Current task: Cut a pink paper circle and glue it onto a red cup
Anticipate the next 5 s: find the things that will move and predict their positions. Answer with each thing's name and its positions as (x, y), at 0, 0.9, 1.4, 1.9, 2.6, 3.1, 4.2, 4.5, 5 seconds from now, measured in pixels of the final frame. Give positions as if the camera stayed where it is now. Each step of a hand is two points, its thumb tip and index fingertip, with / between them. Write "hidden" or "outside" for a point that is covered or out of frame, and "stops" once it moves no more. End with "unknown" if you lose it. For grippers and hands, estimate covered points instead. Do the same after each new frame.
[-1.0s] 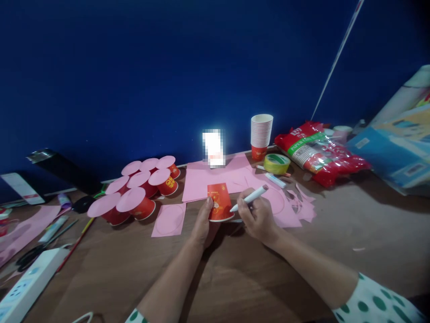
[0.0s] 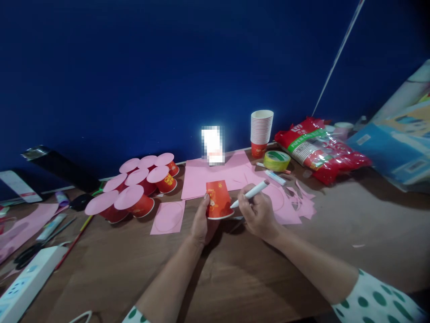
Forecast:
red paper cup: (219, 199) (219, 199) (219, 199) (219, 198) (217, 200) (217, 200) (213, 196) (210, 193) (205, 193)
white marker pen: (249, 195) (248, 194) (249, 194) (248, 195) (248, 195) (247, 195) (257, 190) (242, 200) (250, 193)
left hand: (209, 194)/(220, 192) (209, 193)/(220, 193) (208, 194)/(220, 192) (207, 192)/(221, 190) (205, 193)/(222, 193) (204, 192)/(220, 192) (196, 191)/(215, 190) (199, 191)/(212, 188) (196, 193)/(211, 190)
right hand: (241, 196)/(241, 200) (240, 196)/(240, 200) (240, 197)/(240, 201) (241, 197)/(240, 201) (240, 198)/(239, 201) (239, 197)/(239, 201) (244, 190)/(239, 186) (236, 199)/(229, 191) (242, 192)/(236, 186)

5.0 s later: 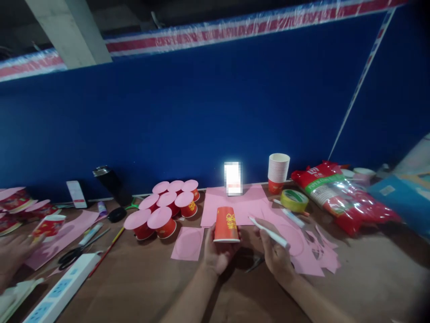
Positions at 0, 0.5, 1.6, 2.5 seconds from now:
red paper cup: (226, 224) (223, 233) (238, 229) (235, 230)
white marker pen: (270, 232) (273, 223) (272, 233) (275, 241)
left hand: (219, 223)/(232, 222) (219, 227)/(238, 226) (231, 226)/(237, 222) (225, 222)/(238, 224)
right hand: (262, 230)/(256, 222) (273, 217)/(264, 224) (261, 231)/(260, 230) (263, 237)/(260, 235)

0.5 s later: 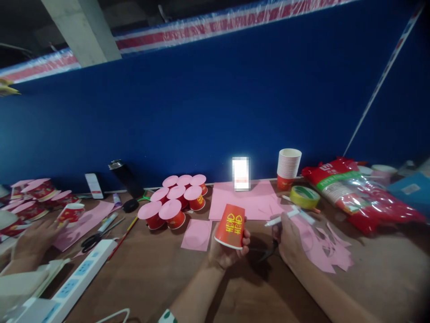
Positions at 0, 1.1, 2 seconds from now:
red paper cup: (231, 226) (245, 222) (243, 224)
white marker pen: (282, 218) (281, 228) (283, 235)
left hand: (227, 220)/(245, 220) (238, 219)/(244, 217) (233, 216)/(245, 218)
right hand: (282, 212)/(272, 219) (270, 225)/(268, 225) (272, 231)/(268, 229)

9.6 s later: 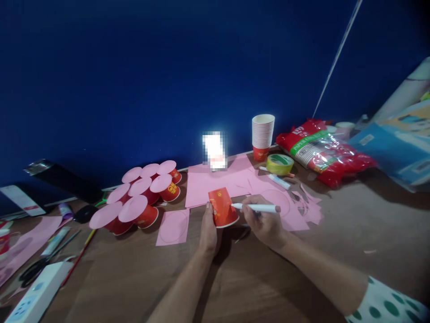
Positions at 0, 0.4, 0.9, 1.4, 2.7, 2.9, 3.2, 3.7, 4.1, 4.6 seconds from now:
red paper cup: (223, 207) (224, 207) (224, 208) (224, 208) (225, 207) (225, 207) (225, 207) (227, 208) (230, 210) (231, 211)
left hand: (211, 201)/(225, 202) (213, 201)/(225, 202) (212, 201)/(225, 202) (212, 201)/(225, 201) (217, 202)/(224, 206) (216, 202)/(225, 206) (216, 201)/(226, 205) (216, 204)/(227, 203) (220, 205)/(228, 201) (223, 205)/(229, 201)

